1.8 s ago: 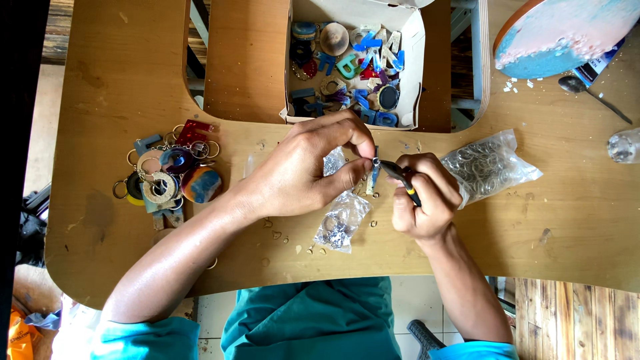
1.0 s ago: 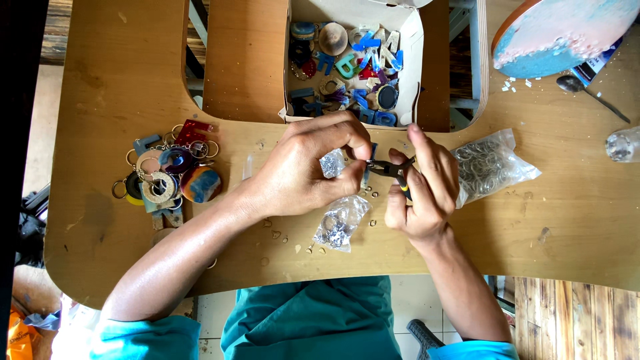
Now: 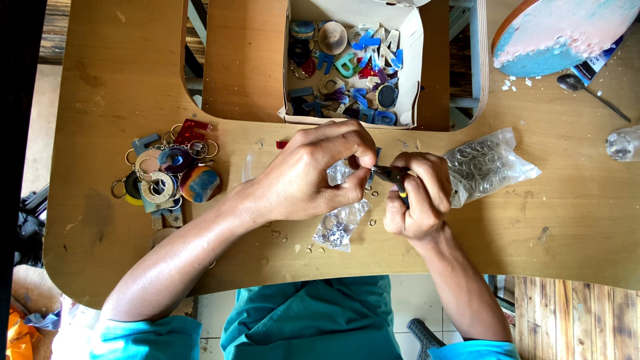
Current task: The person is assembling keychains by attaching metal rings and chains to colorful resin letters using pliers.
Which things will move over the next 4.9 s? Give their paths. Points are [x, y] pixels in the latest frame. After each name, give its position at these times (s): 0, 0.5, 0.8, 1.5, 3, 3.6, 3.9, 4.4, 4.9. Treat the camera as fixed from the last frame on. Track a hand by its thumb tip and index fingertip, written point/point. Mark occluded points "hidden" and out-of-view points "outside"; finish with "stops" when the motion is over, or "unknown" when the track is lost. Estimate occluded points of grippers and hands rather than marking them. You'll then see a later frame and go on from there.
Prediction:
black and yellow pliers: [394, 176] [395, 176] [391, 184] [398, 174] [401, 165] [419, 158] [417, 156] [509, 142] [567, 117]
blue and white resin letter keychain: [373, 170] [370, 191] [363, 209] [279, 185] [200, 213] stops
left hand: [359, 167]/[368, 170] [356, 177]/[366, 175] [358, 193]/[358, 194] [262, 190]/[270, 182] [295, 93]/[290, 91] [308, 56]/[310, 48] [325, 60]/[319, 51] [349, 67]/[358, 47] [440, 187]/[443, 183]
right hand: [402, 186]/[398, 187] [401, 185]/[387, 166] [398, 186]/[383, 166] [388, 179]/[375, 163] [398, 169]/[384, 161] [421, 162]/[402, 153] [420, 160]/[399, 153] [489, 153]/[470, 135] [533, 131]/[528, 117]

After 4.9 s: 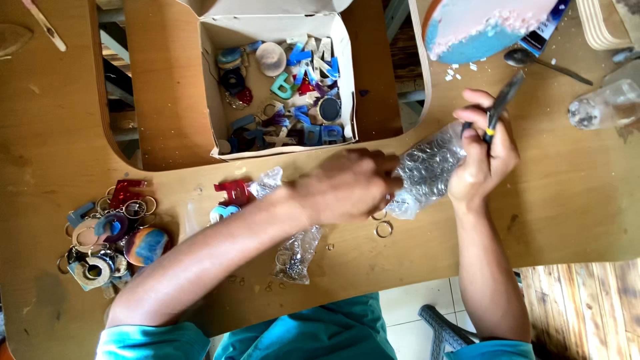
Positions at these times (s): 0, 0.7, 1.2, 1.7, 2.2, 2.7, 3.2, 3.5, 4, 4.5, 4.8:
black and yellow pliers: [497, 110] [484, 115] [472, 129] [408, 168] [413, 163] [425, 163] [420, 174] [389, 191] [375, 198] [373, 202] [376, 203]
blue resin letter E: hidden hidden [376, 183] [357, 183] [335, 165] [347, 185] [365, 188] [331, 180] [329, 185] stops
metal key ring with chain: hidden hidden [401, 196] [394, 195] [371, 175] [380, 191] [381, 193] [361, 182] [358, 185] stops
left hand: [384, 204]/[387, 198] [380, 191]/[390, 194] [393, 195]/[405, 191] [395, 195]/[401, 189] [354, 171]/[363, 169] [364, 195]/[365, 175] [368, 191]/[375, 182] [341, 185]/[359, 176] [342, 188]/[354, 180] [339, 190]/[352, 180] [345, 191]/[353, 187]
right hand: [467, 129]/[460, 115] [459, 133]/[446, 121] [445, 146]/[433, 136] [386, 208]/[378, 197] [387, 197]/[381, 188] [394, 193]/[389, 185] [390, 191]/[381, 181] [373, 195]/[368, 171] [361, 203]/[364, 190] [361, 213]/[369, 206] [364, 214]/[375, 204]

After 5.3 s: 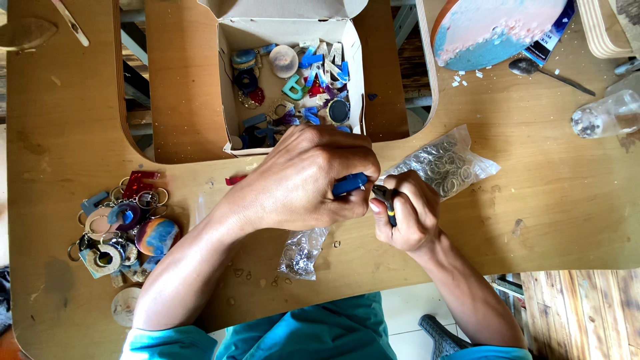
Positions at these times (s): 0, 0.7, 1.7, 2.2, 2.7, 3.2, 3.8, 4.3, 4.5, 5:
black and yellow pliers: [387, 200] [383, 209] [371, 209] [372, 202] [366, 199] [366, 199] [367, 202] [363, 204] [361, 204] [358, 210]
blue resin letter E: [349, 184] [350, 183] [327, 195] [343, 195] [339, 206] [340, 208] [343, 220] [336, 235] stops
metal key ring with chain: [371, 187] [360, 203] [353, 190] [354, 190] [348, 193] [350, 194] [354, 204] [345, 214] stops
left hand: [354, 187]/[363, 186] [338, 196]/[361, 171] [352, 211]/[336, 181] [342, 191]/[350, 181] [339, 189]/[342, 185] [340, 193]/[344, 188] [346, 209]/[346, 200] [336, 220]/[338, 222] stops
right hand: [375, 205]/[392, 208] [372, 219]/[382, 214] [362, 226]/[361, 221] [364, 212]/[372, 203] [354, 210]/[364, 194] [355, 212]/[362, 187] [359, 217]/[357, 185] [360, 189]/[354, 172] [356, 187]/[352, 173] [343, 188]/[349, 188]

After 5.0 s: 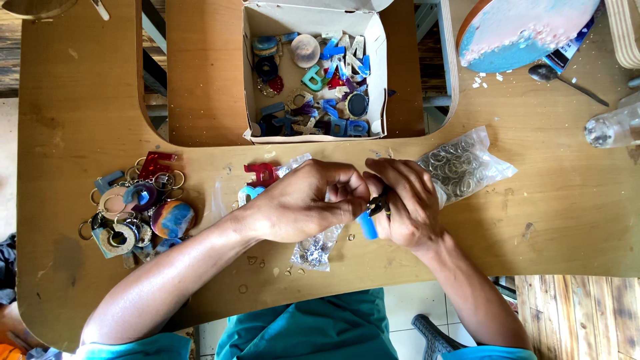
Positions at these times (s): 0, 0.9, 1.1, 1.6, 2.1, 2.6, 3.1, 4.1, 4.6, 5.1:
black and yellow pliers: [380, 204] [381, 192] [381, 190] [380, 189] [376, 194] [375, 193] [409, 184] [402, 189] [544, 154] [533, 142]
blue resin letter E: [367, 225] [147, 223] [134, 220] [129, 200] stops
round dark blue resin letter: [266, 68] [266, 68] [266, 68] [266, 68] [283, 75] [306, 85] [337, 98] [365, 200] hidden hidden
clear plastic bag of key rings: [462, 166] [462, 166] [462, 166] [462, 166] [462, 166] [462, 166] [462, 166] [462, 166] [448, 173] [451, 172]
metal key ring with chain: [369, 205] [112, 212] [104, 211] hidden hidden hidden hidden hidden hidden hidden
left hand: [360, 210]/[364, 214] [130, 212]/[145, 211] [116, 214]/[129, 213] [112, 207]/[119, 200] [249, 104]/[250, 93] [275, 71]/[282, 46] [328, 124]/[345, 84] [369, 208]/[392, 193] [403, 196]/[415, 194] [401, 191]/[398, 201]
right hand: [367, 181]/[371, 182] [367, 190]/[362, 170] [366, 188]/[362, 169] [365, 188]/[363, 168] [363, 188]/[355, 173] [371, 193]/[361, 176] [385, 186]/[377, 165] [379, 212]/[380, 199] [502, 151]/[488, 141] [499, 139]/[485, 132]

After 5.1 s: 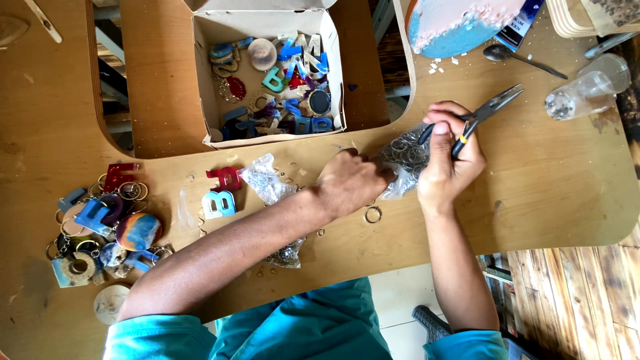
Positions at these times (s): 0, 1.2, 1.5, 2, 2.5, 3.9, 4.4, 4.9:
black and yellow pliers: [473, 120] [432, 128] [375, 154] [382, 154] [366, 166] [350, 174] stops
clear plastic bag of key rings: [408, 158] [401, 168] [421, 151] stops
metal key ring with chain: hidden [376, 170] [367, 173] [325, 176] hidden [332, 161] [323, 165] [313, 165]
left hand: [367, 183]/[367, 193] [370, 172]/[381, 170] [363, 170]/[369, 172] [312, 177]/[312, 180] [336, 177]/[342, 172] [323, 161]/[323, 157] [316, 165]/[316, 165] [310, 163]/[303, 170]
right hand: [440, 120]/[429, 115] [402, 145]/[390, 137] [360, 188]/[359, 178] [352, 179]/[347, 173] [340, 180]/[344, 176] [347, 172]/[334, 176] [356, 178]/[349, 188] [360, 175]/[355, 183]

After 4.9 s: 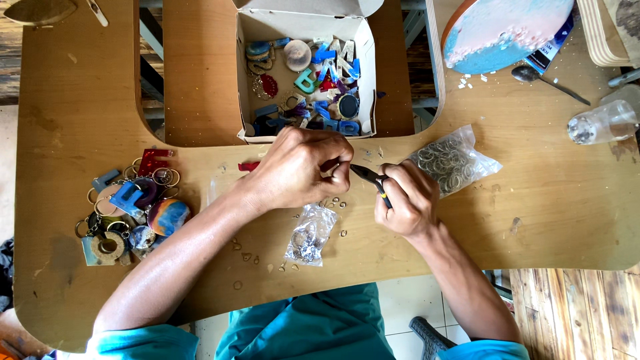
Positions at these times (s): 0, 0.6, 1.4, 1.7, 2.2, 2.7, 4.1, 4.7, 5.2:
black and yellow pliers: [377, 181] [381, 184] [374, 194] [369, 196] [367, 198] [371, 206] [377, 181] [376, 183] [384, 173]
round dark blue resin letter: hidden [332, 152] [338, 176] [333, 179] [325, 182] [325, 190] [337, 158] [335, 163] [340, 154]
metal key ring with chain: [347, 166] [353, 174] [344, 189] [337, 194] [330, 195] [339, 205] hidden hidden hidden
left hand: [348, 164]/[341, 170] [333, 167]/[349, 152] [338, 185]/[369, 183] [329, 188]/[366, 188] [317, 189]/[356, 196] [332, 209]/[338, 200] [340, 167]/[365, 152] [343, 176]/[359, 161] [357, 164]/[362, 144]
right hand: [390, 180]/[383, 188] [386, 180]/[382, 193] [376, 190]/[372, 204] [367, 194]/[368, 208] [364, 200]/[365, 214] [366, 211]/[369, 225] [377, 185]/[373, 198] [374, 186]/[371, 198] [386, 172]/[376, 183]

